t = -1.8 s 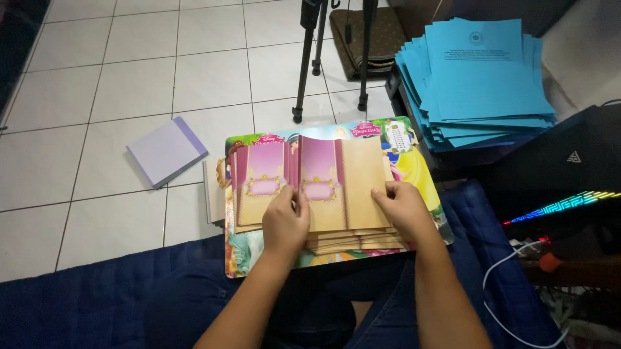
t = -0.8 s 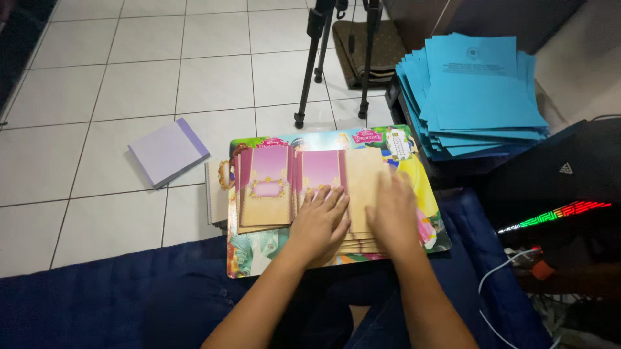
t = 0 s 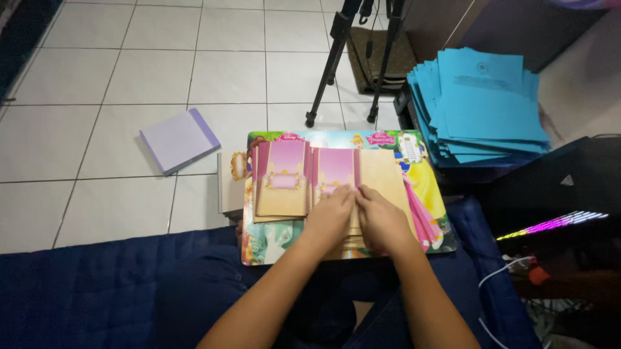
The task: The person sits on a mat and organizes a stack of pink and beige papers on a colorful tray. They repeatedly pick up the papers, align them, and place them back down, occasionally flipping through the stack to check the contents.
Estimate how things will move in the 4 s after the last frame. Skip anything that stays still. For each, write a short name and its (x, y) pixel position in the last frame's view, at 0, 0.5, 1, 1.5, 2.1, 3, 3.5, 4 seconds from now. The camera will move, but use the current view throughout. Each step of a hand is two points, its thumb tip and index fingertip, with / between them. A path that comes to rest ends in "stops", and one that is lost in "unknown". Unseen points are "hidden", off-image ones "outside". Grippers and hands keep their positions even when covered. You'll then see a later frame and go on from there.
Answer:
pink and beige card: (283, 178) (283, 178) (283, 178) (367, 183) (362, 181) (357, 190) stops
left hand: (348, 212)/(355, 194) (297, 190)/(287, 186) (303, 184)/(290, 185) (372, 230)/(369, 212) (330, 198)/(324, 193) (355, 225)/(357, 201) (344, 218)/(350, 198) (307, 191)/(287, 185)
right hand: (359, 209)/(353, 196) (356, 199)/(354, 199) (354, 201)/(354, 199) (356, 196)/(351, 191) (388, 190)/(405, 154) (358, 189)/(355, 166) (358, 214)/(352, 196) (354, 204)/(356, 203)

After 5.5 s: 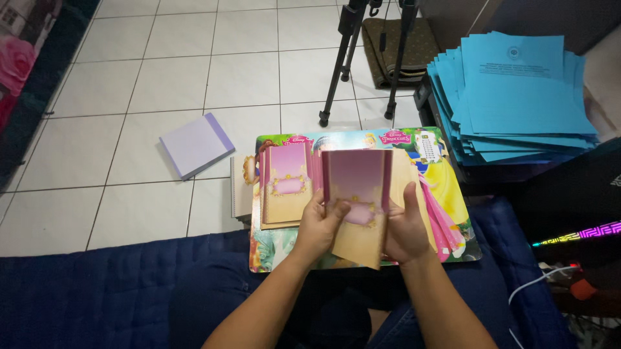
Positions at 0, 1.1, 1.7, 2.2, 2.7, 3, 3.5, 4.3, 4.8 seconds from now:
pink and beige card: (356, 206) (367, 194) (366, 194) (366, 194) hidden hidden hidden hidden hidden
pink and beige card: (288, 183) (288, 183) (288, 183) (283, 187) (361, 194) (369, 199) (364, 185) (368, 191) (368, 191)
left hand: (354, 200)/(346, 189) (380, 233)/(377, 208) (358, 227)/(370, 207) (316, 191)/(294, 185) (386, 249)/(375, 233) (345, 204)/(339, 207) (317, 190)/(317, 194) (364, 224)/(366, 198) (325, 189)/(304, 174)
right hand: (411, 182)/(356, 179) (398, 196)/(394, 188) (372, 206)/(361, 182) (368, 217)/(364, 197) (366, 202)/(363, 193) (374, 209)/(365, 186) (391, 192)/(407, 159) (364, 189)/(363, 164) (359, 220)/(359, 209)

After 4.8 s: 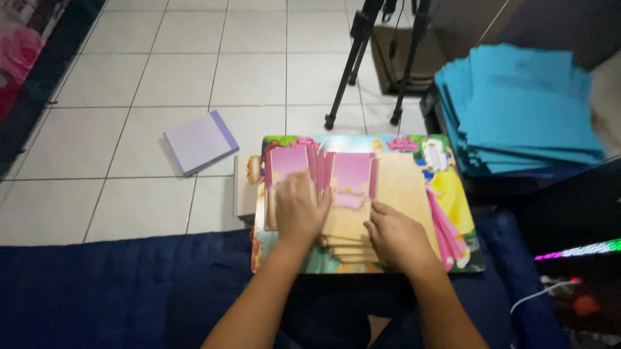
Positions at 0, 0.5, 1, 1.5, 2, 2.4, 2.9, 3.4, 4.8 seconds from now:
pink and beige card: (292, 186) (290, 184) (294, 180) (387, 194) (373, 192) stops
left hand: (332, 192)/(311, 177) (317, 210)/(303, 193) (309, 194)/(316, 179) (359, 215)/(343, 192) (345, 204)/(345, 207) (359, 212)/(357, 202) (373, 232)/(374, 209) (362, 224)/(366, 205) (297, 185)/(297, 184)
right hand: (364, 225)/(364, 214) (371, 222)/(368, 211) (369, 220)/(370, 212) (397, 202)/(389, 199) (389, 200)/(398, 170) (406, 214)/(419, 182) (378, 208)/(376, 183) (370, 233)/(368, 211) (366, 223)/(365, 217)

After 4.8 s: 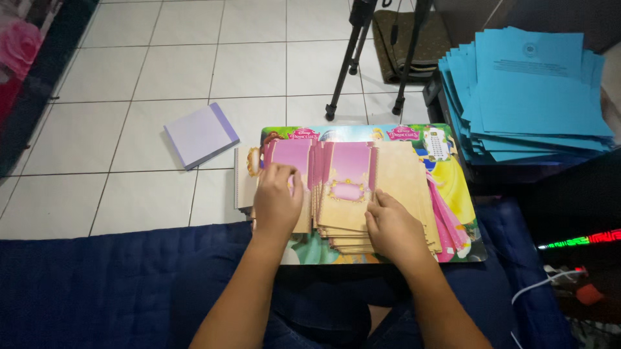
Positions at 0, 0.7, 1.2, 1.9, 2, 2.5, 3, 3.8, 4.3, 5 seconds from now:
stack of unfolded pink and beige cards: (375, 200) (370, 196) (381, 217) (395, 236) (397, 234) (398, 164) (405, 182) (394, 189) (393, 185) (394, 192)
pink and beige card: (374, 187) (371, 189) (382, 209) (396, 234) (398, 230) (398, 169) (399, 194) (394, 199) (391, 193) (391, 200)
left hand: (295, 178)/(296, 176) (377, 256)/(364, 195) (375, 279)/(375, 212) (380, 267)/(380, 235) (377, 239)/(375, 210) (358, 179)/(336, 151) (358, 190)/(350, 152) (368, 195)/(353, 154) (358, 193)/(347, 158) (356, 207)/(352, 158)
right hand: (365, 214)/(365, 208) (417, 187)/(429, 191) (424, 222)/(440, 211) (421, 252)/(440, 230) (427, 252)/(447, 228) (430, 194)/(453, 159) (425, 186)/(449, 165) (420, 202)/(432, 171) (423, 198)/(439, 170) (421, 201)/(474, 150)

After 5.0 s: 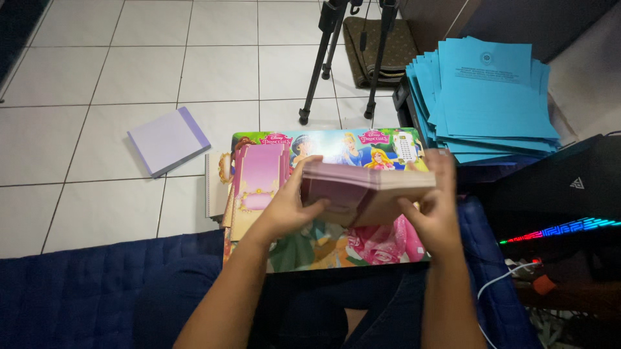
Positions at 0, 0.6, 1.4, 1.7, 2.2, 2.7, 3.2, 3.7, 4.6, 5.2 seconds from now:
pink and beige card: (365, 202) (368, 188) (365, 193) (366, 193) (370, 193) (367, 186) (360, 199) (365, 202) stops
pink and beige card: (257, 193) (257, 193) (257, 193) (257, 193) (257, 193) (257, 193) (257, 193) (257, 193) (334, 204) (339, 197)
left hand: (331, 210)/(326, 162) (330, 193)/(324, 164) (320, 190)/(326, 159) (326, 190)/(323, 163) (333, 204)/(323, 168) (335, 192)/(328, 176) (338, 206)/(329, 179) (369, 222)/(363, 192) (365, 253)/(362, 248) (334, 204)/(328, 190)
right hand: (393, 202)/(440, 151) (397, 205)/(408, 187) (387, 201)/(403, 174) (393, 196)/(418, 166) (394, 206)/(397, 189) (385, 201)/(395, 185) (378, 203)/(388, 194) (374, 200)/(373, 181) (366, 204)/(350, 184) (344, 242)/(344, 227)

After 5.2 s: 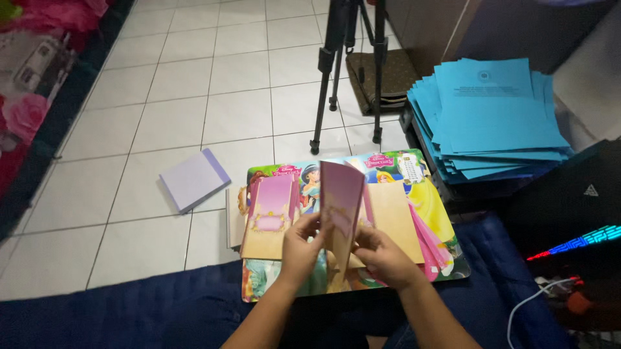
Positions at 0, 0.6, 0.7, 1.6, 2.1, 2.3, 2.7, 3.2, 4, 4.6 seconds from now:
pink and beige card: (342, 219) (368, 217) (367, 222) (366, 225) (368, 224) (368, 224) (368, 224) (368, 224) hidden hidden
pink and beige card: (268, 217) (268, 217) (268, 217) (268, 217) (268, 217) (268, 217) (268, 217) (268, 215) (348, 220) (365, 224)
left hand: (337, 226)/(331, 214) (327, 223)/(323, 223) (326, 231)/(326, 213) (374, 269)/(381, 243) (374, 267)/(377, 238) (374, 267)/(371, 232) (320, 242)/(318, 221) (277, 231)/(246, 214) (313, 221)/(311, 214) (376, 261)/(374, 233)
right hand: (346, 261)/(346, 248) (402, 226)/(404, 221) (398, 228)/(402, 226) (412, 236)/(415, 230) (372, 205)/(364, 185) (374, 220)/(364, 199) (376, 227)/(365, 220) (374, 226)/(366, 219) (360, 225)/(365, 205) (392, 222)/(403, 204)

